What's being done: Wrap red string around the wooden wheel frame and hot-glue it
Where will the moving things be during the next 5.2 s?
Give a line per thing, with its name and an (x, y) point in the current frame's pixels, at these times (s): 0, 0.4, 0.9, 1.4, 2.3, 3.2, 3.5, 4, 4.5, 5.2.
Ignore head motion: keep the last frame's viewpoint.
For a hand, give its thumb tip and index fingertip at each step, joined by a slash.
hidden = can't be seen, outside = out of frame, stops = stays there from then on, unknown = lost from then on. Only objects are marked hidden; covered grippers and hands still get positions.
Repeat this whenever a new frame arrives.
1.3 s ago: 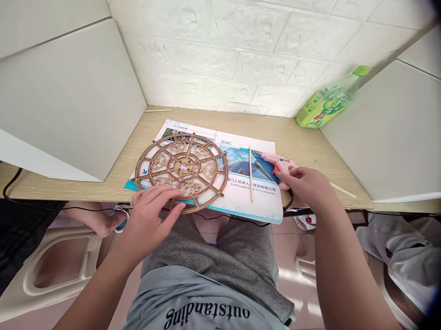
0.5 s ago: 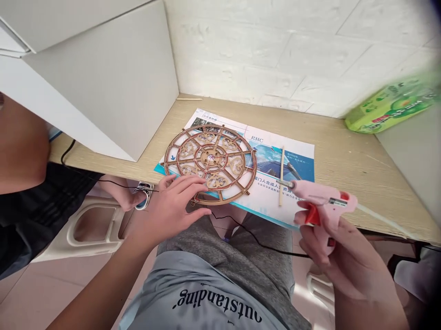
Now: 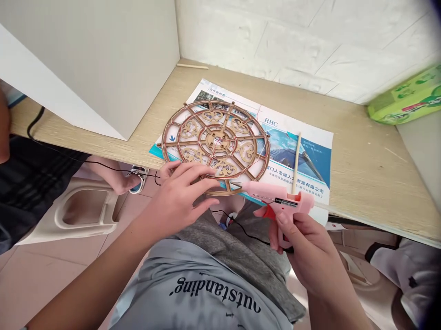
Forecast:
pink hot glue gun: (283, 202) (258, 227) (248, 220) (250, 217) (257, 217) (254, 215) (254, 213) (253, 212) (257, 219) (249, 215)
left hand: (215, 196)/(218, 188) (218, 197)/(226, 207) (220, 187)/(223, 203) (216, 181)/(218, 201) (216, 181)/(216, 201) stops
right hand: (273, 214)/(260, 215) (256, 233)/(250, 208) (265, 225)/(247, 204) (275, 234)/(270, 227) (282, 226)/(274, 223) (278, 224)/(270, 219) (276, 223)/(268, 216) (275, 225)/(269, 216) (280, 228)/(274, 222) (273, 228)/(270, 223)

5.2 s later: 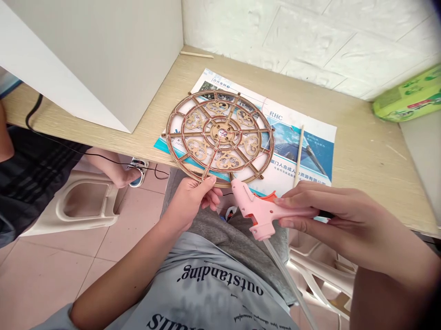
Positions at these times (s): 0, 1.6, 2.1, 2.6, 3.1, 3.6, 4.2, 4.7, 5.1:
pink hot glue gun: (259, 209) (266, 203) (272, 198) (270, 207) (269, 208) (271, 208) (291, 210) (424, 148) (359, 133)
round wooden wheel frame: (220, 134) (222, 133) (223, 134) (223, 133) (223, 133) (224, 133) (223, 133) (226, 131) (229, 130)
left hand: (221, 176)/(221, 195) (220, 175)/(221, 195) (222, 175)/(222, 195) (222, 175)/(222, 195) (221, 175)/(222, 195) (221, 175)/(223, 195) (222, 175)/(222, 196) (208, 205)/(207, 216) (218, 179)/(219, 172)
right hand: (284, 222)/(281, 217) (289, 211)/(274, 200) (264, 212)/(274, 219) (256, 213)/(272, 227) (256, 214)/(270, 225) (255, 212)/(269, 226) (268, 217)/(270, 225) (373, 159)/(380, 180) (343, 131)/(348, 144)

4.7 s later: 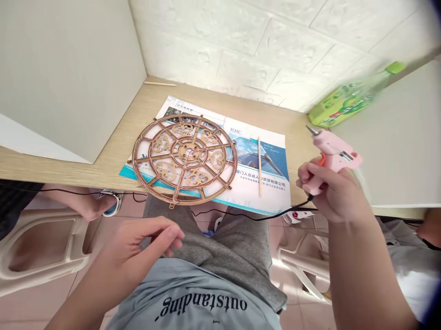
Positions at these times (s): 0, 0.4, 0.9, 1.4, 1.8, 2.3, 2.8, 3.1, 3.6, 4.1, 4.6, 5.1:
pink hot glue gun: (334, 151) (299, 141) (290, 149) stops
long thin wooden stick: (260, 167) (260, 167) (260, 167) (319, 197) (273, 206) (227, 192) (224, 191) (250, 200) (257, 234) (262, 221) (261, 261) (274, 266)
left hand: (175, 227)/(178, 239) (183, 200)/(184, 193) (189, 204)/(190, 187) (192, 202)/(193, 191) (185, 186)/(189, 189) (188, 187)/(190, 193) (190, 187)/(193, 194) (189, 187)/(194, 194) (190, 187)/(195, 192) (198, 192)/(198, 189) (202, 207)/(206, 210) (207, 218)/(215, 222)
right hand: (303, 164)/(314, 179) (285, 141)/(292, 151) (263, 169)/(267, 165) (288, 185)/(282, 189) (245, 188)/(238, 187) (210, 186)/(206, 190) (209, 186)/(204, 191) (227, 190)/(214, 177) (221, 210)/(218, 205) (233, 206)/(234, 202) unknown

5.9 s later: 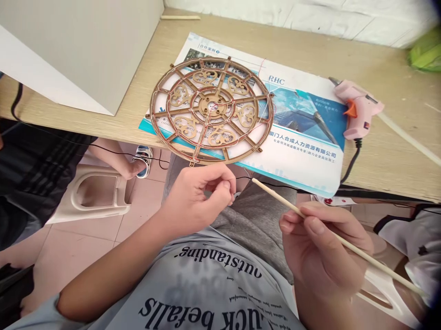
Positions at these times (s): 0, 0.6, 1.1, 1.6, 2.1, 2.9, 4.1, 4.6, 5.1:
long thin wooden stick: (335, 236) (322, 219) (329, 212) (330, 224) (320, 211) (306, 204) (313, 257) (327, 233) (311, 216)
left hand: (228, 183)/(232, 197) (255, 195)/(256, 193) (253, 219)/(243, 216) (254, 208)/(240, 206) (256, 194)/(247, 194) (252, 186)/(244, 193) (234, 190)/(243, 192) (244, 190)/(253, 192) (247, 192)/(259, 194)
right hand: (306, 217)/(311, 211) (300, 210)/(294, 204) (309, 211)/(299, 212) (317, 222)/(303, 218) (314, 207)/(306, 204) (309, 201)/(298, 198) (278, 231)/(281, 222) (301, 219)/(298, 210) (303, 204)/(296, 200)

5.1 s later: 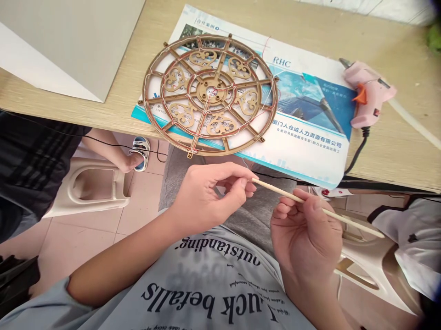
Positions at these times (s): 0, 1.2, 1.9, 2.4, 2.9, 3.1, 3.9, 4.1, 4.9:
long thin wooden stick: (317, 208) (323, 217) (346, 191) (282, 203) (266, 195) (263, 199) (263, 197) (257, 197) (270, 195)
left hand: (249, 184)/(261, 186) (255, 179)/(251, 189) (239, 181)/(239, 189) (219, 174)/(210, 187) (214, 153)/(217, 140) (212, 150)/(217, 138) (211, 151)/(213, 140) (213, 151)/(216, 141) (213, 152)/(217, 142)
right hand: (308, 196)/(300, 192) (303, 199)/(300, 196) (337, 177)/(325, 176) (251, 179)/(244, 157) (244, 173)/(233, 159) (242, 173)/(230, 161) (235, 161)/(227, 154) (236, 166)/(227, 158) (245, 169)/(235, 157)

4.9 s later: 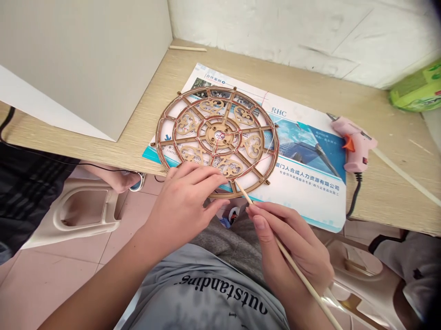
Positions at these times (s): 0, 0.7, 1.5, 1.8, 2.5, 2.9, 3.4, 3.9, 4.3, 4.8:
long thin wooden stick: (287, 256) (300, 253) (296, 262) (328, 254) (305, 257) (299, 262) (323, 252) (324, 245) (332, 242) (328, 238)
left hand: (222, 195)/(226, 185) (220, 195)/(224, 186) (221, 195)/(224, 186) (218, 195)/(223, 182) (212, 190)/(221, 181) stops
right hand: (255, 218)/(248, 209) (253, 207)/(244, 203) (255, 219)/(245, 219) (268, 218)/(268, 211) (256, 212)/(248, 205) (264, 228)/(254, 222) (262, 211)/(257, 205) (260, 205)/(255, 202) (270, 207)/(265, 203) (263, 206)/(255, 203)

